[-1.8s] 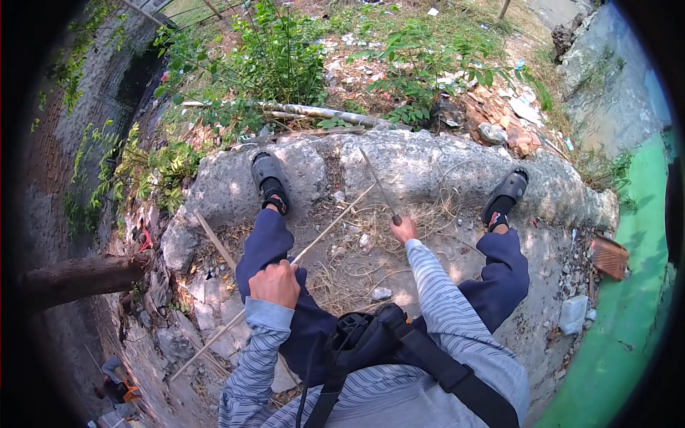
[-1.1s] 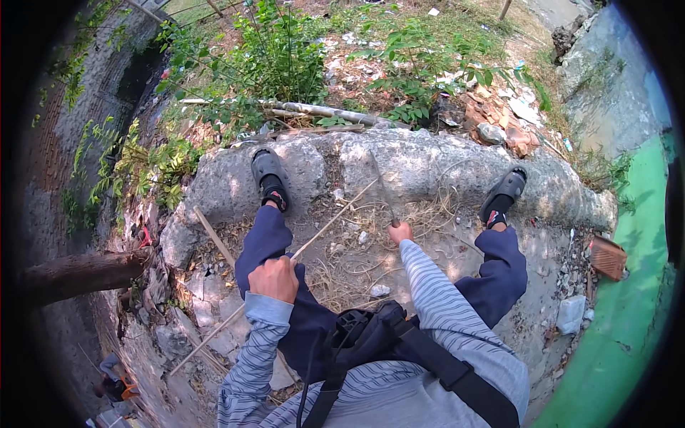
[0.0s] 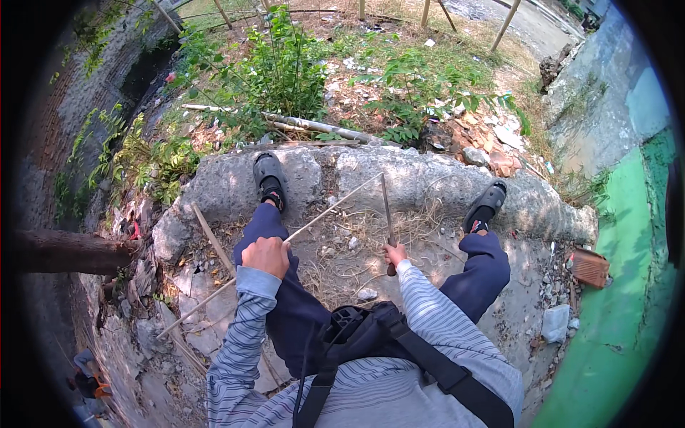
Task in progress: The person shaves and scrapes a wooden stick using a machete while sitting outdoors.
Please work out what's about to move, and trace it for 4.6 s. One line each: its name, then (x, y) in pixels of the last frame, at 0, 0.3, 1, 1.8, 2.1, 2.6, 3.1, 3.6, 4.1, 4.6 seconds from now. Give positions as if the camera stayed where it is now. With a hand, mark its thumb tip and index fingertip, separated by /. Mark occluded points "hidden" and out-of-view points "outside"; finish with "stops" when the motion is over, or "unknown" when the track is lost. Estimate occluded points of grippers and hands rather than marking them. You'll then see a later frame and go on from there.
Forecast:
machete with brown handle: (389, 220) (430, 181) (491, 151) (501, 168) (502, 175) (437, 163) (327, 217) (360, 192) (402, 160) (442, 172)
thin pale wooden stick: (273, 249) (243, 271) (318, 294) (341, 279) (339, 272) (316, 279) (355, 263) (357, 265) (332, 291) (327, 291)
left hand: (286, 246)/(276, 250) (251, 271)/(242, 273) (274, 330)/(279, 334) (267, 317)/(265, 316) (265, 310)/(260, 309) (302, 298)/(295, 294) (357, 267)/(351, 267) (352, 276)/(352, 279) (306, 324)/(306, 325) (283, 338)/(284, 340)
right hand: (382, 245)/(386, 249) (410, 205)/(411, 213) (459, 187)/(451, 181) (470, 194)/(464, 200) (474, 192)/(467, 197) (429, 222)/(428, 222) (375, 264)/(380, 256) (389, 244)/(392, 241) (414, 212)/(417, 211) (418, 204)/(417, 203)

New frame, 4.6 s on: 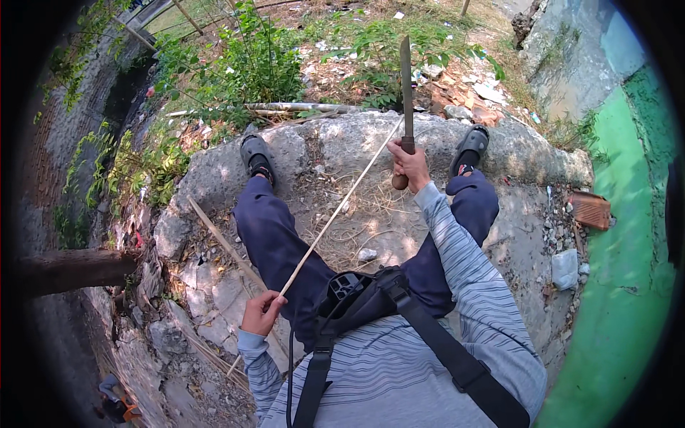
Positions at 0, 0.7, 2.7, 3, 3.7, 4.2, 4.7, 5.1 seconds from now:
machete with brown handle: (408, 112) (438, 117) (443, 124) (436, 123) (352, 135) (356, 130) (344, 145) (403, 140)
thin pale wooden stick: (316, 242) (311, 252) (326, 242) (323, 236) (327, 229) (316, 242) (309, 249) (289, 255)
left hand: (281, 299)/(282, 302) (274, 302)/(273, 303) (334, 243)/(335, 238) (329, 235)/(332, 239) (339, 220)/(339, 224) (327, 231)/(329, 235) (320, 240)/(323, 244) (300, 241)/(302, 246)
right hand: (390, 146)/(390, 146) (413, 140)/(413, 140) (417, 144)/(416, 144) (417, 146)/(414, 154) (380, 183)/(385, 181) (382, 177)/(386, 177) (382, 181)/(387, 180) (399, 166)/(405, 167)

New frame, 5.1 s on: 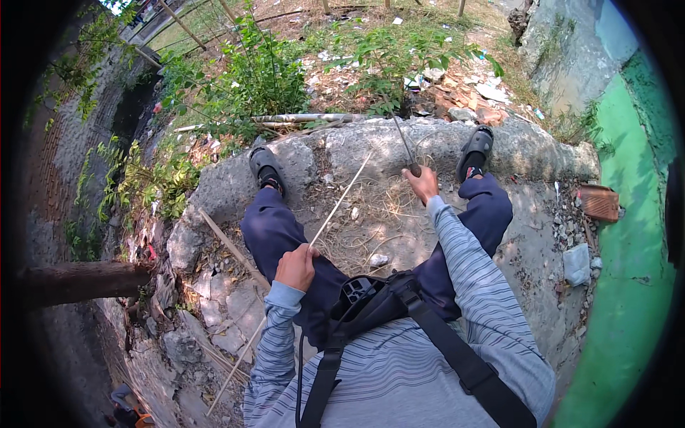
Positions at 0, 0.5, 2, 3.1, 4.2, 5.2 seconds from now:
machete with brown handle: (407, 146) (422, 131) (367, 136) (332, 163) (318, 193) (313, 189)
thin pale wooden stick: (300, 262) (273, 237) (298, 77) (360, 189) (356, 201) (347, 220)
left hand: (310, 248)/(312, 253) (292, 232)/(290, 230) (354, 144)/(358, 141) (347, 218)/(350, 231) (341, 235)/(340, 247) (315, 235)/(313, 221)
right hand: (404, 171)/(410, 172) (411, 156)/(410, 162) (371, 191)/(376, 192) (378, 198)/(385, 192) (366, 222)/(369, 214) (360, 205)/(358, 192)

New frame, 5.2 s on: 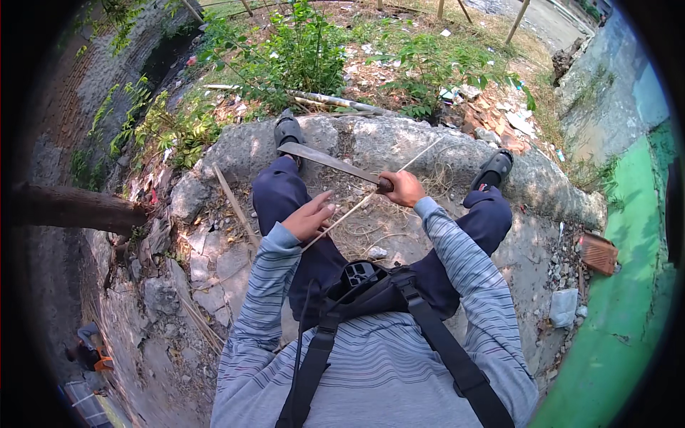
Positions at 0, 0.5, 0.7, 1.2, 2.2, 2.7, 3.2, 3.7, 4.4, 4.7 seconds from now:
machete with brown handle: (337, 165) (343, 131) (342, 128) (360, 145) (274, 198) (278, 196) (272, 196) (297, 177) (306, 170) (287, 179)
thin pale wooden stick: (362, 202) (352, 188) (341, 193) (346, 198) (376, 191) (380, 193) (382, 193) (382, 194) (378, 190) (379, 189)
left hand: (331, 206)/(331, 194) (288, 242)/(272, 202) (277, 233)/(260, 217) (299, 233)/(283, 227) (313, 229)/(297, 233) (319, 238)/(303, 240) (318, 233)/(303, 236) (317, 225)/(305, 227) (316, 218)/(304, 223) (316, 217)/(302, 221)
right hand: (378, 191)/(379, 179) (373, 180)/(380, 173) (370, 183)/(377, 177) (387, 218)/(390, 190) (368, 288)/(367, 252) (364, 282)/(366, 250) (360, 279)/(363, 247) (366, 255)/(371, 230) (368, 241)/(379, 215) (364, 250)/(376, 221)

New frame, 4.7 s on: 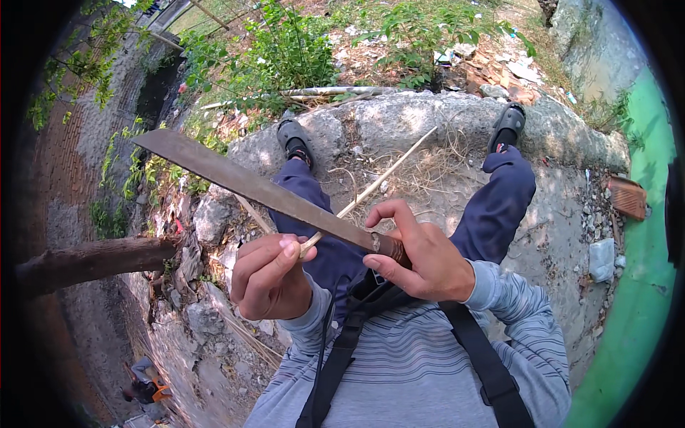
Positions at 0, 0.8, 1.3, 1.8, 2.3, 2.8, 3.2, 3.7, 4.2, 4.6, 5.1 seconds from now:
machete with brown handle: (276, 198) (321, 163) (333, 151) (344, 144) (363, 149) (348, 152) (365, 141) (374, 139) (371, 141) (381, 133) (375, 137)
thin pale wooden stick: (370, 189) (372, 181) (367, 178) (364, 175) (362, 172) (362, 180) (358, 181) (348, 185) (360, 177) (353, 176) (347, 164)
left hand: (310, 233)/(293, 244) (308, 237)/(281, 243) (300, 236)/(276, 241) (292, 243)/(271, 216) (256, 257)/(314, 221) (253, 266)/(309, 239) (254, 263)/(310, 239) (257, 260)/(313, 241) (258, 257)/(311, 242) (242, 252)/(296, 239) (225, 227)/(276, 223)
right hand: (371, 254)/(381, 219) (388, 228)/(398, 204) (387, 221)/(398, 198) (406, 225)/(402, 214) (409, 219)/(409, 216) (403, 210)/(406, 205) (405, 199)/(409, 197) (404, 192)/(407, 190) (403, 198)/(404, 196) (403, 189)/(407, 190) (398, 181)/(402, 176)

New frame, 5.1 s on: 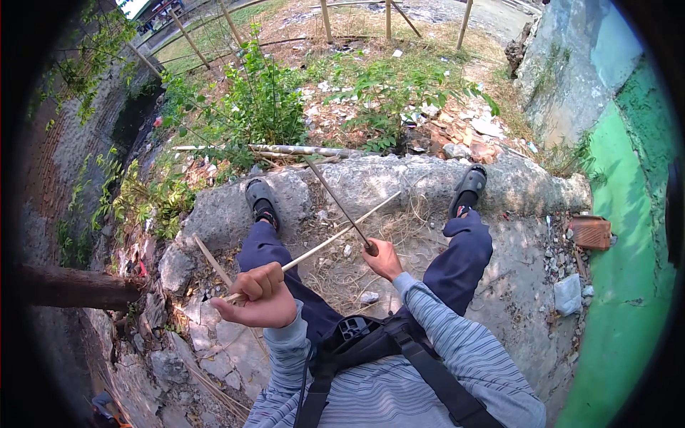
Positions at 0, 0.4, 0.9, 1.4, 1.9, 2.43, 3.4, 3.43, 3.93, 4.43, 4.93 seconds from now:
machete with brown handle: (341, 208) (339, 207) (337, 213) (332, 216) (337, 217) (337, 216) (335, 216) (332, 217) (323, 219) (329, 219) (329, 220)
thin pale wooden stick: (318, 248) (315, 242) (318, 259) (323, 256) (304, 262) (305, 261) (305, 256) (302, 259) (290, 256) (289, 260) (292, 264)
left hand: (206, 302)/(253, 300) (198, 301)/(247, 298) (206, 321)/(260, 310) (293, 325)/(256, 244) (289, 248)/(319, 261) (282, 252)/(313, 263) (266, 253)/(302, 262) (263, 253)/(300, 262) (249, 253)/(284, 261) (251, 256)/(288, 264) (253, 259)/(291, 267)
right hand: (362, 250)/(365, 245) (362, 248)/(364, 242) (361, 263)/(360, 259) (358, 263)/(360, 261) (354, 267)/(355, 265) (355, 262)/(356, 262) (345, 268)/(346, 268) (345, 267)/(346, 267) (344, 264)/(347, 262) stops

